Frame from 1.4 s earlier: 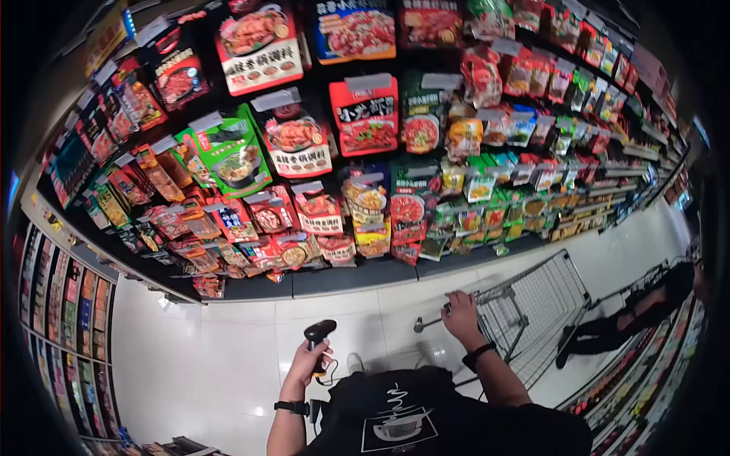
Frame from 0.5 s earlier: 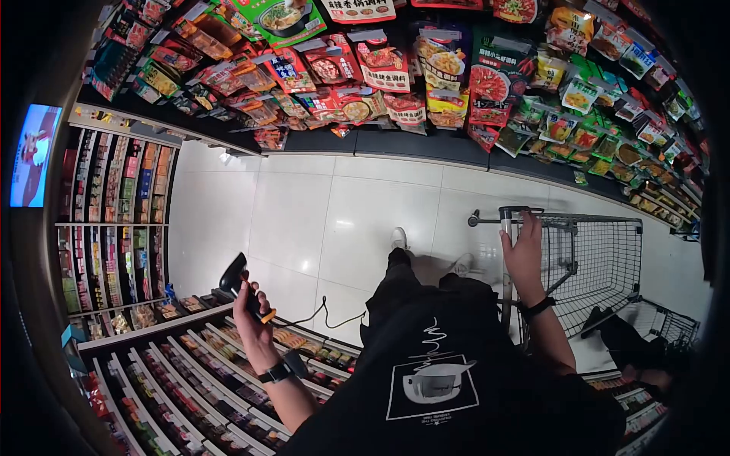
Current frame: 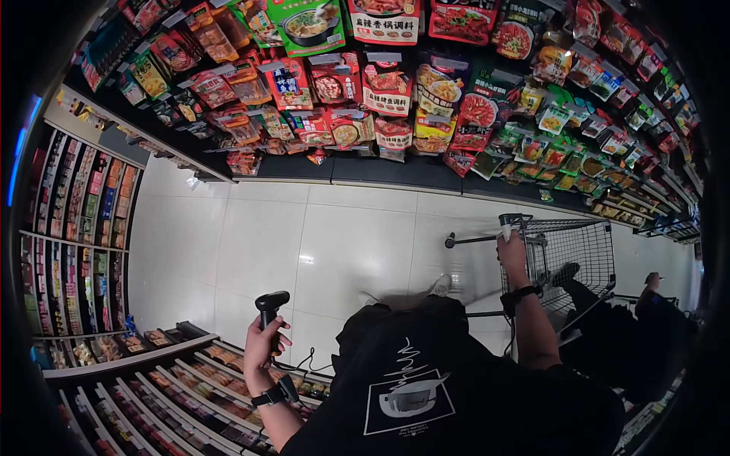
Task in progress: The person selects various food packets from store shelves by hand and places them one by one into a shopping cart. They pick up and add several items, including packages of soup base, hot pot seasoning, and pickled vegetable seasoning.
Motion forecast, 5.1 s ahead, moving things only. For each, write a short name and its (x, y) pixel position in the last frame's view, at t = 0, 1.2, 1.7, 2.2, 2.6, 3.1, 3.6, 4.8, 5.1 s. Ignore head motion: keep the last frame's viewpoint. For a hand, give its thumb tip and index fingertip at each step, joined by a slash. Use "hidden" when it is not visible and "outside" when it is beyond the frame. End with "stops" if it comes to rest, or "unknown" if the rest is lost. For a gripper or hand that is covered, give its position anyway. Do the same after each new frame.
black handheld barcode scanner: (270, 307) (187, 277) (155, 255) (133, 247) (131, 217) (124, 190) (118, 189) (124, 184) (122, 180)
wire shopping cart: (559, 264) (498, 258) (450, 245) (341, 235) (291, 224) (256, 201) (241, 201) (245, 189) (245, 189)
left hand: (279, 317)/(280, 318) (190, 283)/(193, 286) (156, 259)/(160, 262) (132, 251)/(136, 254) (129, 223)/(133, 225) (122, 195)/(125, 197) (115, 195)/(119, 196) (121, 190)/(126, 191) (120, 185)/(124, 186)
right hand: (499, 235)/(506, 237) (407, 213)/(418, 216) (351, 191)/(355, 186) (228, 191)/(239, 189) (196, 190)/(204, 184) (175, 182)/(181, 180) (167, 182)/(174, 177) (145, 143)/(153, 133) (150, 91)/(160, 77)

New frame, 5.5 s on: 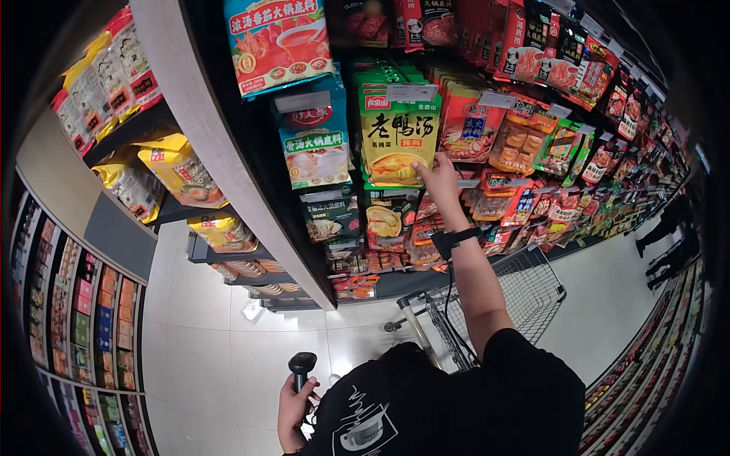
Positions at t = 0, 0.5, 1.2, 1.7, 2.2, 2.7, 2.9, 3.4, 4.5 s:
black handheld barcode scanner: (301, 367) (299, 363) (299, 355) (257, 342) (314, 297) (403, 281) (396, 282) (378, 288) (271, 338)
green and yellow duck soup packet: (399, 137) (398, 143) (401, 221) (459, 314) (481, 324) (476, 324) (473, 325) (471, 313) hidden
left hand: (315, 379)/(310, 378) (311, 375)/(307, 374) (308, 368)/(305, 368) (261, 364)/(263, 361) (308, 320)/(315, 308) (406, 301)/(397, 296) (402, 301)/(390, 297) (385, 306)/(373, 307) (278, 361)/(277, 357)
right hand: (414, 166)/(433, 155) (407, 169)/(410, 162) (429, 235)/(424, 230) (470, 319)/(462, 315) (486, 327)/(484, 326) (470, 327)/(472, 325) (472, 326)/(473, 323) (464, 325)/(464, 328) (410, 157)/(433, 147)

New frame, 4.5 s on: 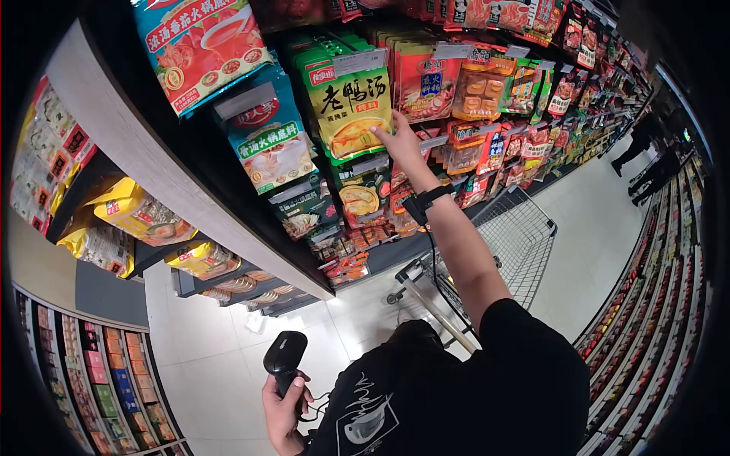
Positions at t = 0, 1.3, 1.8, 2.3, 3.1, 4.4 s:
black handheld barcode scanner: (284, 357) (294, 354) (299, 355) (294, 349) (294, 297) (377, 261)
green and yellow duck soup packet: (352, 108) (354, 108) (351, 111) (358, 115) (385, 164) (491, 282)
left hand: (299, 378)/(297, 373) (312, 371)/(310, 370) (316, 372)/(314, 371) (315, 368)/(311, 366) (318, 322)/(314, 313) (393, 283)/(382, 281)
right hand: (372, 129)/(393, 113) (372, 126)/(381, 117) (362, 127)/(359, 121) (378, 121)/(374, 115) (409, 176)/(400, 167) (490, 287)/(490, 288)

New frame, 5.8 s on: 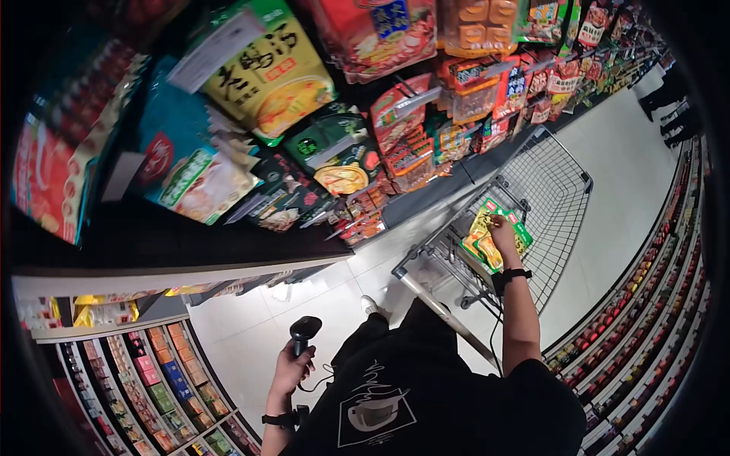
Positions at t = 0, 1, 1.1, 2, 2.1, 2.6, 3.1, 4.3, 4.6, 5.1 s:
black handheld barcode scanner: (303, 332) (306, 370) (305, 367) (303, 373) (303, 372) (299, 370) (304, 369) (311, 371) (307, 371) (303, 368)
teal bone broth hot pot base packet: (192, 174) (192, 174) (192, 174) (195, 175) (195, 178) (197, 165) (185, 176) (179, 212) (186, 245) (296, 283)
left hand: (313, 350)/(310, 349) (313, 373)/(316, 374) (312, 371)/(316, 371) (313, 375)/(311, 375) (313, 375)/(312, 375) (309, 373)/(309, 373) (313, 371)/(312, 370) (320, 372)/(320, 371) (316, 372)/(316, 371) (311, 367)/(310, 366)
right hand: (488, 225)/(492, 218) (234, 197)/(238, 165) (216, 185)/(226, 145) (208, 165)/(213, 156) (206, 166)/(210, 158) (209, 164)/(223, 129) (194, 199)/(216, 163) (184, 232)/(185, 203) (196, 265)/(193, 233) (309, 305)/(308, 276)

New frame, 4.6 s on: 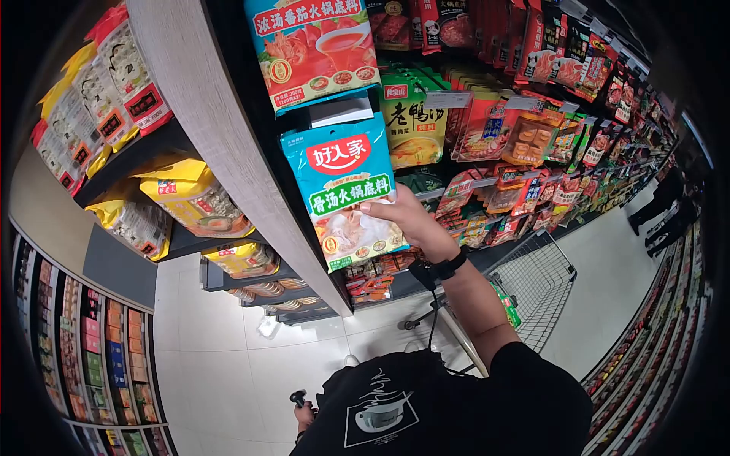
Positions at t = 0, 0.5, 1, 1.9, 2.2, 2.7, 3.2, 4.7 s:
black handheld barcode scanner: (298, 398) (292, 395) (281, 357) (437, 293) (451, 307) (447, 309) (453, 307) (280, 359)
teal bone broth hot pot base packet: (346, 194) (390, 270) (488, 332) (506, 308) (492, 302) (477, 299) stops
left hand: (308, 400)/(306, 400) (301, 396)/(299, 395) (285, 367)/(284, 364) (440, 315)/(435, 312) (460, 324)/(451, 324) (460, 326)/(451, 328) (463, 326)/(454, 322) (293, 380)/(289, 374)
right hand: (364, 207)/(357, 189) (405, 285)/(400, 269) (491, 344)/(491, 337) (514, 306)/(511, 305) (499, 298)/(498, 300) (483, 299)/(488, 304) (472, 327)/(472, 330) (360, 62)/(381, 51)

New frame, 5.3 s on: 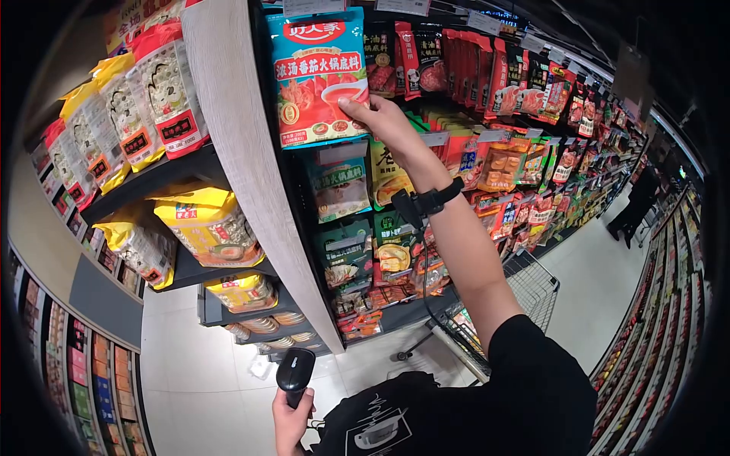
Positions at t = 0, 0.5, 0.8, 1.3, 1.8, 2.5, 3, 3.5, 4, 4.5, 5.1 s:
black handheld barcode scanner: (294, 374) (305, 369) (303, 369) (299, 368) (341, 351) (420, 332) (451, 318) (461, 313) (460, 313) (447, 326) (422, 340)
teal and red tomato hot pot base packets: (319, 78) (321, 78) (329, 72) (378, 175) (486, 284) (555, 337) (510, 332) (505, 327) (502, 294) stops
left hand: (311, 391)/(304, 386) (321, 387)/(314, 384) (320, 386)/(312, 382) (316, 386)/(309, 383) (345, 371)/(339, 366) (421, 351)/(417, 345) (458, 337)/(452, 335) (470, 329)/(467, 330) (470, 327)/(469, 328) (459, 342)/(453, 342) (434, 359)/(422, 358)
right hand: (342, 102)/(349, 105) (343, 88)/(342, 86) (360, 81)/(347, 82) (416, 196)/(405, 182) (504, 306)/(505, 294) (556, 346)/(553, 348) (510, 336)/(509, 342) (505, 329)/(504, 336) (501, 296)/(503, 304) (488, 325)/(486, 329) (500, 315)/(502, 311)

